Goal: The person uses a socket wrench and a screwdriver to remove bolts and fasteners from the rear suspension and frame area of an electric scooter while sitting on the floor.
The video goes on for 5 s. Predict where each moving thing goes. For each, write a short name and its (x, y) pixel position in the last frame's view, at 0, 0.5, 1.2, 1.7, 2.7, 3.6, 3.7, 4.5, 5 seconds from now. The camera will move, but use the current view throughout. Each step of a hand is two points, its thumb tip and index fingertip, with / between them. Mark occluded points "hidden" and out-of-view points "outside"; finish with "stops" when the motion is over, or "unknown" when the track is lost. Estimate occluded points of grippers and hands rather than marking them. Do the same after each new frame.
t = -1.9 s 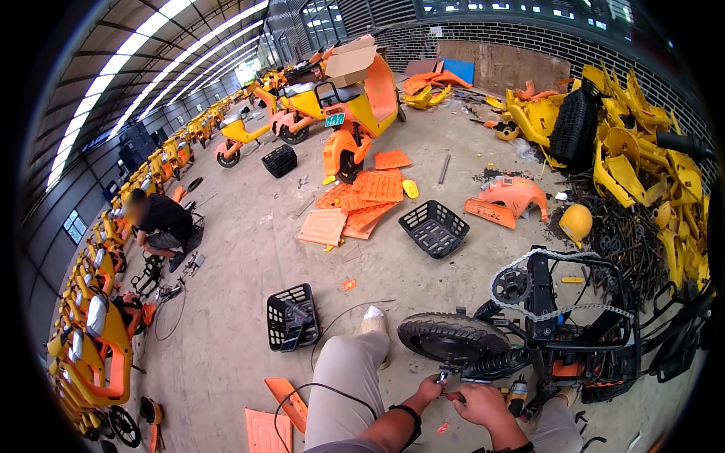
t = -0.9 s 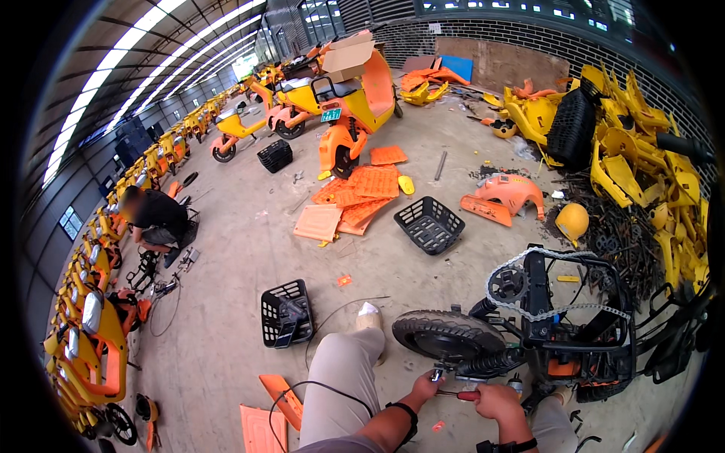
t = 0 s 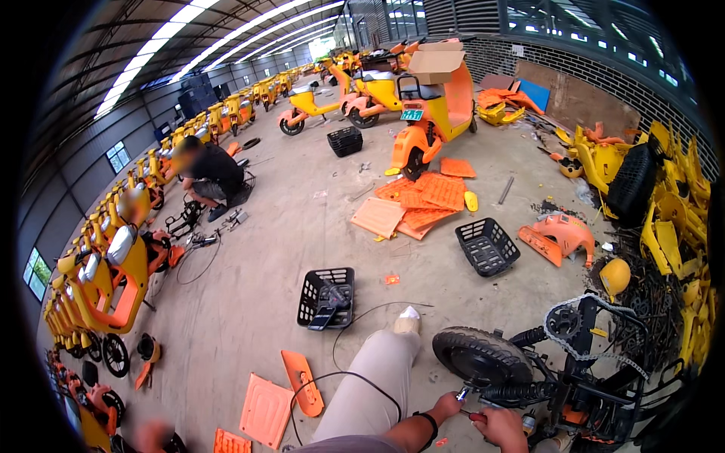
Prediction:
socket wrench with red and black handle: (472, 416) (481, 418) (476, 420) (460, 415) (453, 411) (459, 415) (457, 415) (465, 415) (473, 420)
right hand: (474, 426)/(483, 420) (493, 427)/(498, 425) (490, 430)/(496, 426) (473, 426)/(479, 423) (470, 420)/(474, 420) (466, 424)/(476, 419) (466, 424)/(476, 420) (477, 423)/(482, 421) (481, 431)/(487, 425)

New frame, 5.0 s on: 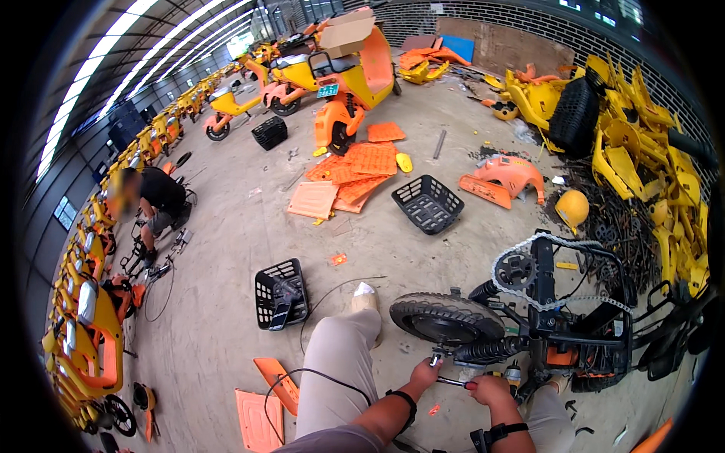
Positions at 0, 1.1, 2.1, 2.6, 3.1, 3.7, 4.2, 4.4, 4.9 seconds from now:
socket wrench with red and black handle: (460, 383) (457, 385) (459, 387) (455, 385) (435, 380) (434, 382) (447, 383) (443, 382) (455, 382)
right hand: (470, 393)/(475, 387) (465, 392)/(476, 387) (468, 393)/(472, 390) (477, 389)/(478, 388) (450, 389)/(452, 386) (450, 389)/(453, 388) (468, 387)/(470, 383) (460, 386)/(463, 382) (473, 391)/(476, 385)

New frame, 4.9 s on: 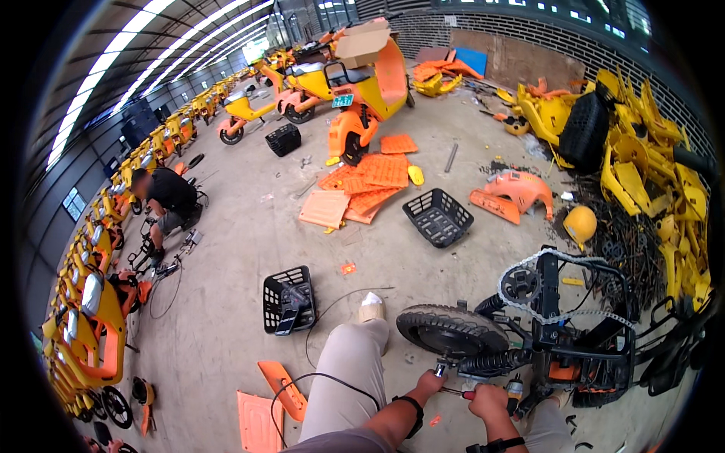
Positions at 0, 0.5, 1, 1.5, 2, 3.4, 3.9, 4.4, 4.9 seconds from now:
left hand: (451, 376)/(440, 377) (469, 391)/(441, 372) (470, 394)/(439, 370) (461, 385)/(439, 370) (452, 385)/(439, 371) (457, 387)/(437, 368) (449, 391)/(431, 369) stops
right hand: (477, 403)/(481, 397) (478, 400)/(487, 396) (484, 403)/(489, 396) (472, 403)/(476, 398) (480, 403)/(486, 399) (479, 402)/(485, 400) (462, 403)/(463, 397) (479, 405)/(480, 404) (458, 400)/(463, 397)

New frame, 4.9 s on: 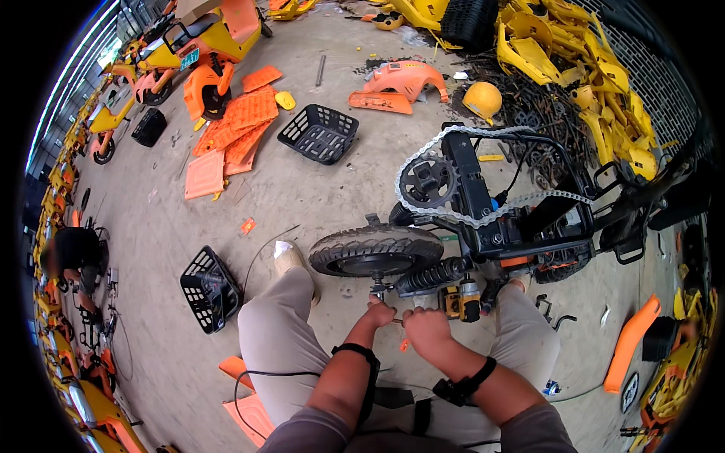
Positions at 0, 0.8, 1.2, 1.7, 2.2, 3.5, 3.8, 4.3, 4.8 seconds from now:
socket wrench with red and black handle: (399, 320) (394, 321) (392, 318) (398, 311) (408, 309) (397, 318) (405, 312) (406, 313) (382, 300)
left hand: (395, 313)/(370, 298) (387, 312)/(379, 299) (387, 302)/(378, 302) (388, 295)/(391, 301) (404, 309)/(399, 306) (565, 354)/(580, 324) (402, 265)/(406, 253) (404, 283)/(407, 271) (484, 330)/(501, 322)
right hand: (411, 327)/(414, 321) (411, 328)/(411, 326) (409, 326)/(411, 321) (409, 323)/(414, 313) (418, 318)/(422, 308) (419, 321)/(425, 307) (419, 318)/(426, 304) (422, 321)/(427, 305) (420, 313)/(428, 302)

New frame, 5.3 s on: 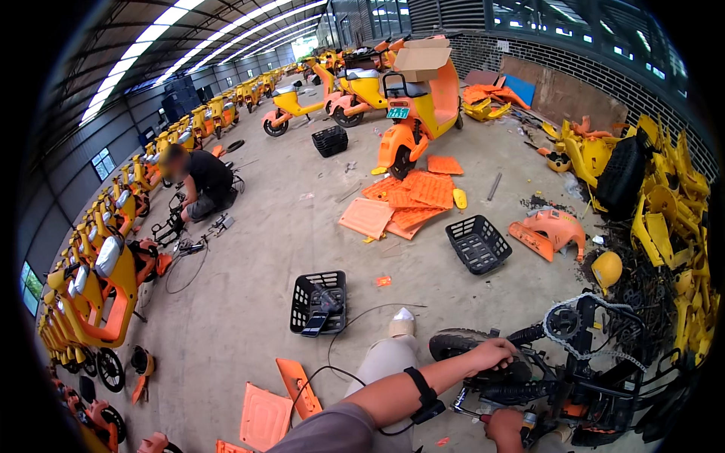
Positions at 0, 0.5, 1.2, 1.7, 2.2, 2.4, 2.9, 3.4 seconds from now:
left hand: (511, 353)/(515, 352) (510, 367)/(512, 367) (497, 376)/(499, 374) (500, 373)/(502, 370) (507, 362)/(512, 353) (509, 362)/(514, 351) (505, 361)/(511, 355) (512, 340)/(515, 350)
right hand: (488, 427)/(498, 421) (493, 430)/(502, 425) (483, 433)/(495, 428) (477, 425)/(485, 424) (483, 430)/(491, 427) (482, 430)/(490, 427) (483, 429)/(483, 426) (479, 417)/(486, 411)

